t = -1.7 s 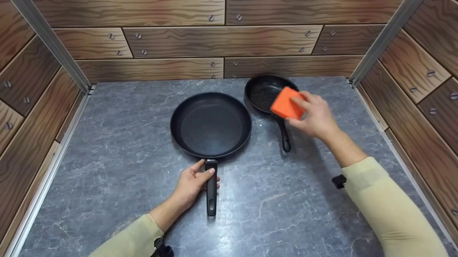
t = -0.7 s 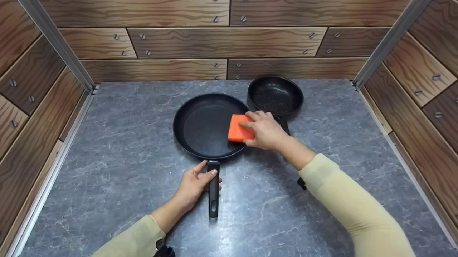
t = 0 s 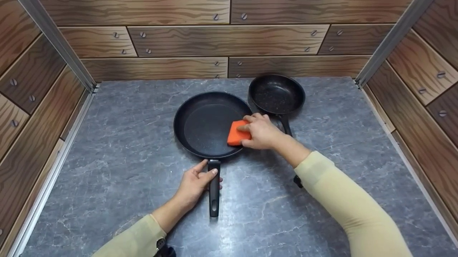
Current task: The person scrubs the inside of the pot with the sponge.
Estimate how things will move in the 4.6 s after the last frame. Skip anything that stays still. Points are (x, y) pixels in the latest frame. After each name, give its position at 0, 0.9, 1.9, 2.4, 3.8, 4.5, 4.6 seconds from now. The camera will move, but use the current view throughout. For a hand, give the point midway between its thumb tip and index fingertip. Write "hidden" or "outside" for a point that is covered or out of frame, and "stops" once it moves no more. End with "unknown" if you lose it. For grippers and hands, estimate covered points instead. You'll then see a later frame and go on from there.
orange sponge: (240, 133) (235, 139) (226, 145) (219, 147) (198, 148) (189, 139) (188, 137)
right hand: (245, 138) (242, 145) (232, 150) (226, 152) (206, 152) (197, 145) (196, 143)

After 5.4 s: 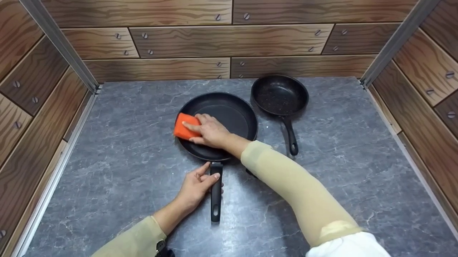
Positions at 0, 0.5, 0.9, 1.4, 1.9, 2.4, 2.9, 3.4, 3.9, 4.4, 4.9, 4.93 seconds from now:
orange sponge: (187, 127) (189, 118) (194, 112) (204, 107) (214, 103) (224, 101) (232, 101) (238, 102) (242, 107) (246, 112) (248, 118) (248, 118)
right hand: (194, 135) (196, 127) (201, 121) (210, 115) (220, 111) (230, 108) (237, 107) (244, 110) (249, 116) (254, 122) (258, 129) (257, 128)

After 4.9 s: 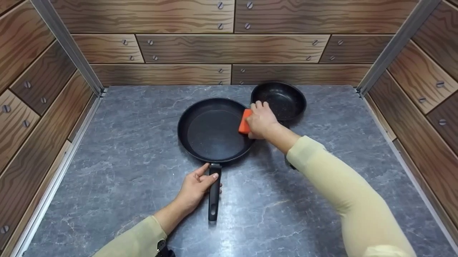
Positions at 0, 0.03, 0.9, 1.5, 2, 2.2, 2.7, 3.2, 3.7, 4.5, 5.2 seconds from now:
orange sponge: (248, 122) (248, 122) (247, 130) (242, 141) (231, 148) (226, 150) (214, 150) (210, 146) (208, 145) (199, 133) (202, 124)
right hand: (257, 133) (256, 133) (254, 138) (250, 146) (237, 154) (231, 156) (219, 156) (217, 155) (217, 154) (206, 142) unknown

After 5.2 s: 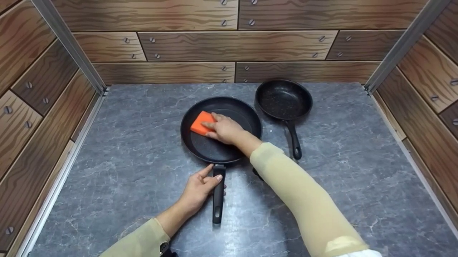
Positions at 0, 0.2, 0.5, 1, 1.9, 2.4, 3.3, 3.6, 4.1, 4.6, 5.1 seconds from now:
orange sponge: (206, 124) (207, 121) (213, 119) (223, 116) (233, 119) (237, 124) (237, 139) (233, 142) (220, 145) (211, 139) (219, 128)

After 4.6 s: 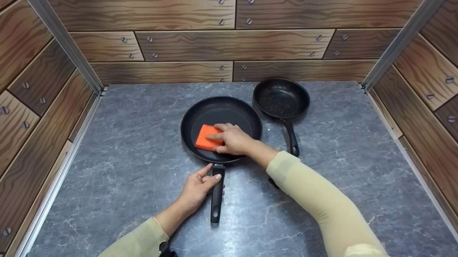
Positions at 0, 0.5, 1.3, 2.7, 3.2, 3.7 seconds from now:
orange sponge: (210, 138) (217, 127) (231, 130) (290, 120) (313, 127) (313, 134)
right hand: (217, 147) (224, 136) (238, 138) (296, 129) (318, 135) (318, 140)

